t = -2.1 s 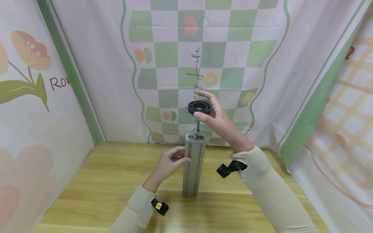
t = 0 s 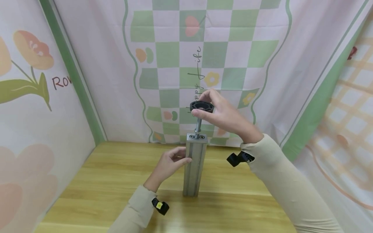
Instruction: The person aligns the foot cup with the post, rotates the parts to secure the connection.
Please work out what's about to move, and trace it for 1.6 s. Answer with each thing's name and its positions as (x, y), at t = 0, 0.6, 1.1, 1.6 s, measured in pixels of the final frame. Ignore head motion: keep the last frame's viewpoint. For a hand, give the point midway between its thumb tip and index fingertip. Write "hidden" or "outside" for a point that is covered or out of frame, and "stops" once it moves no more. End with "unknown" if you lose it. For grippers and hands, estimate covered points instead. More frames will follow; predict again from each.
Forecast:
right hand: (204, 105) (209, 99) (209, 102) (208, 105)

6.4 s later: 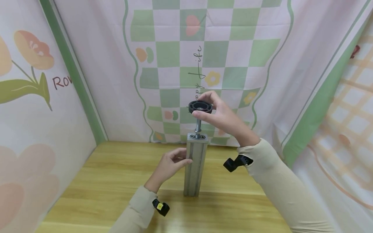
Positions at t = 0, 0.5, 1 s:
right hand: (204, 107) (207, 97) (209, 101)

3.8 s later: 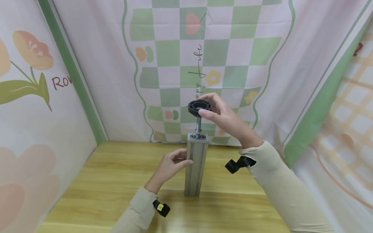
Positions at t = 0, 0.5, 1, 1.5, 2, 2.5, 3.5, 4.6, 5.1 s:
right hand: (208, 105) (208, 107) (209, 96) (208, 100) (208, 102) (207, 107) (208, 103) (208, 107) (208, 107)

